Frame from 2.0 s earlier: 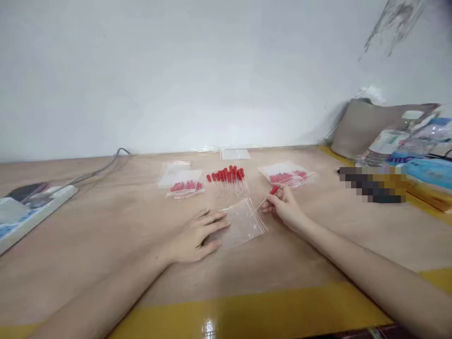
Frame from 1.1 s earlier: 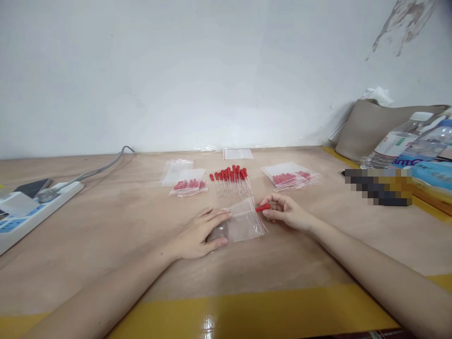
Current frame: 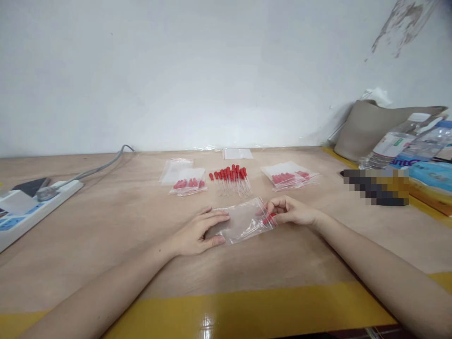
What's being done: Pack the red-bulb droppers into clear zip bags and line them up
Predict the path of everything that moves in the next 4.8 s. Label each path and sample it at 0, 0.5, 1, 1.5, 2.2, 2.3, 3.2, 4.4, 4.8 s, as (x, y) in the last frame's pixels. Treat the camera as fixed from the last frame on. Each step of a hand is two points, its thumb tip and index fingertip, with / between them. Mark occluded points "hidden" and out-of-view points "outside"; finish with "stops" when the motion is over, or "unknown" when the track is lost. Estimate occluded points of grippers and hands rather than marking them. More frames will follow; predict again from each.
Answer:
red-bulb dropper: (258, 226) (245, 227) stops
red-bulb dropper: hidden hidden hidden hidden (247, 179) (250, 178) (261, 208) (242, 224) (242, 224)
left hand: (224, 240)/(233, 218) (225, 242)/(233, 219) (224, 239)/(231, 218) (221, 239)/(231, 222) (221, 239)/(233, 224) (221, 239)/(233, 224) (222, 238)/(232, 216) (222, 241)/(220, 233) (223, 240)/(230, 225)
right hand: (272, 224)/(271, 219) (266, 213)/(261, 222) (259, 214)/(264, 212) (262, 210)/(265, 207) (242, 182)/(247, 179) (245, 180)/(248, 177) (267, 200)/(273, 197) (252, 182)/(254, 181) (256, 180)/(256, 175)

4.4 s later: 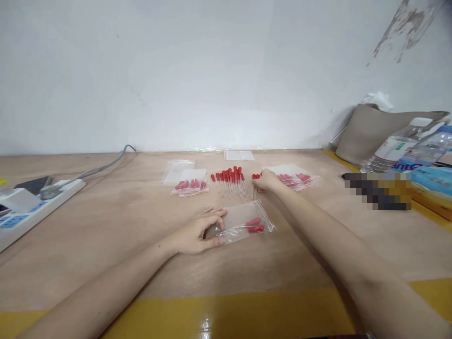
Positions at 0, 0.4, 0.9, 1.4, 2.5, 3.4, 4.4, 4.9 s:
red-bulb dropper: (258, 183) (261, 180) (260, 208) (245, 220) (244, 221) (244, 221) hidden hidden
red-bulb dropper: (254, 184) (254, 184) (254, 184) (254, 184) (283, 183) (256, 208) (241, 219) (241, 219)
left hand: (224, 242)/(222, 234) (225, 241)/(232, 226) (224, 241)/(232, 214) (224, 241)/(232, 214) (225, 242)/(231, 225) (225, 241)/(232, 215) (225, 243)/(233, 220) (225, 243)/(233, 220)
right hand: (254, 183)/(255, 182) (258, 181)/(257, 176) (268, 198)/(272, 195) (260, 217)/(256, 222) (282, 179)/(292, 167) (262, 203)/(267, 198) (241, 172)/(244, 171) (249, 163)/(249, 164)

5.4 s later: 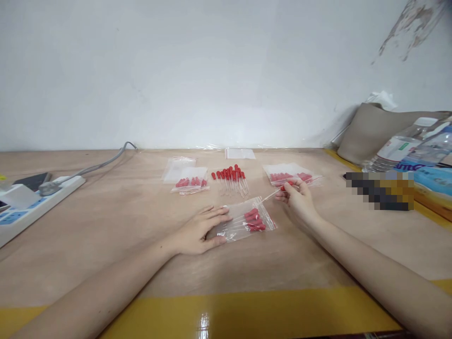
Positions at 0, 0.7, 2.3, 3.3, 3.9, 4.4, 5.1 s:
clear zip bag: (244, 219) (244, 220) (271, 177) (267, 177) stops
clear zip bag: hidden hidden (178, 168) (202, 168) (237, 226) (236, 224) (233, 222)
red-bulb dropper: (275, 193) (243, 213) hidden hidden hidden hidden hidden
red-bulb dropper: hidden hidden hidden (247, 181) (270, 200) (260, 204) (250, 222)
right hand: (283, 182)/(290, 182) (254, 206)/(253, 206) (276, 180)/(292, 175) (240, 180)/(242, 179) (266, 200)/(274, 182) (261, 199)/(270, 194) (257, 226)/(262, 217)

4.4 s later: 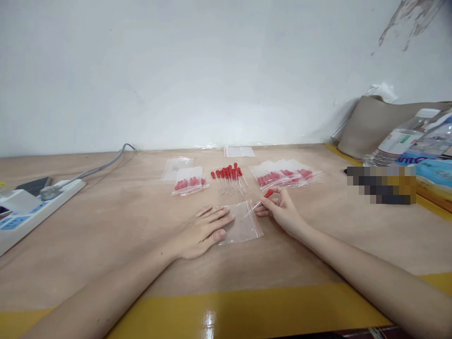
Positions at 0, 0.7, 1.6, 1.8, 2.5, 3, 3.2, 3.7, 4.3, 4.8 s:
clear zip bag: (237, 223) (234, 221) (239, 213) stops
red-bulb dropper: (260, 202) (250, 221) (244, 217) (243, 217) (242, 224) stops
red-bulb dropper: hidden hidden hidden hidden (248, 177) (260, 178) (274, 184) (261, 203) (255, 207) (240, 221)
right hand: (261, 197)/(270, 192) (257, 225)/(262, 215) (257, 210)/(257, 214) (258, 208)/(262, 212) (245, 180)/(246, 176) (254, 181)/(259, 163) (271, 186)/(280, 164) (262, 199)/(272, 191) (263, 204)/(268, 200) (258, 216)/(260, 223)

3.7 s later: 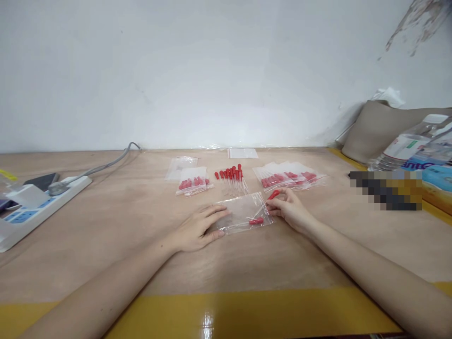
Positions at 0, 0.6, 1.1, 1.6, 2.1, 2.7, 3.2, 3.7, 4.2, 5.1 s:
red-bulb dropper: (266, 204) (259, 209) (244, 222) (245, 220) (245, 220) (245, 220) (245, 220) (245, 220) (245, 220) hidden
red-bulb dropper: hidden hidden (240, 172) (240, 172) (253, 183) (271, 198) (246, 215) (244, 216) (244, 216) hidden
red-bulb dropper: hidden hidden hidden hidden hidden hidden hidden (256, 183) (268, 174) (248, 212)
left hand: (223, 233)/(232, 213) (223, 232)/(232, 213) (222, 232)/(232, 217) (223, 232)/(234, 220) (222, 232)/(234, 221) (222, 231)/(234, 219) (224, 231)/(233, 210) (223, 231)/(235, 220) (224, 232)/(236, 222) (226, 234)/(236, 213)
right hand: (266, 200)/(276, 193) (267, 206)/(272, 202) (263, 217)/(264, 225) (245, 176)/(247, 169) unknown

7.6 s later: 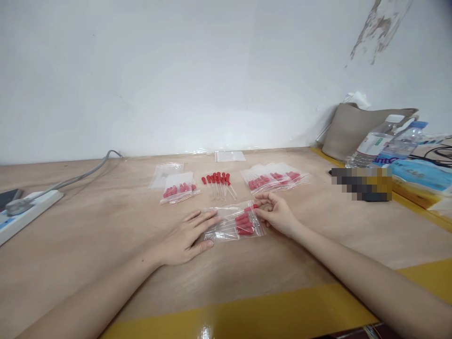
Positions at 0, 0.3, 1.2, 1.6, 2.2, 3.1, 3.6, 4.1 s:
clear zip bag: (234, 221) (233, 222) (248, 209) (254, 178) stops
clear zip bag: (167, 175) (167, 175) (167, 175) (166, 176) (166, 171) (218, 223) (224, 225) (226, 222)
red-bulb dropper: (244, 212) (233, 216) (241, 203) hidden hidden hidden hidden hidden
red-bulb dropper: hidden hidden hidden hidden (229, 181) (259, 187) (256, 198) (241, 218)
left hand: (212, 242)/(222, 219) (213, 242)/(223, 219) (204, 221)/(207, 199) (160, 184)/(156, 177) (159, 184)/(159, 184) (205, 215)/(209, 212) (218, 241)/(225, 220) (220, 240)/(228, 216)
right hand: (253, 211)/(256, 199) (250, 210)/(248, 198) (257, 197)/(260, 199) (262, 176)/(263, 176) (222, 177)/(228, 179) (258, 173)/(261, 170) (260, 186)/(266, 185) (250, 220)/(251, 211)

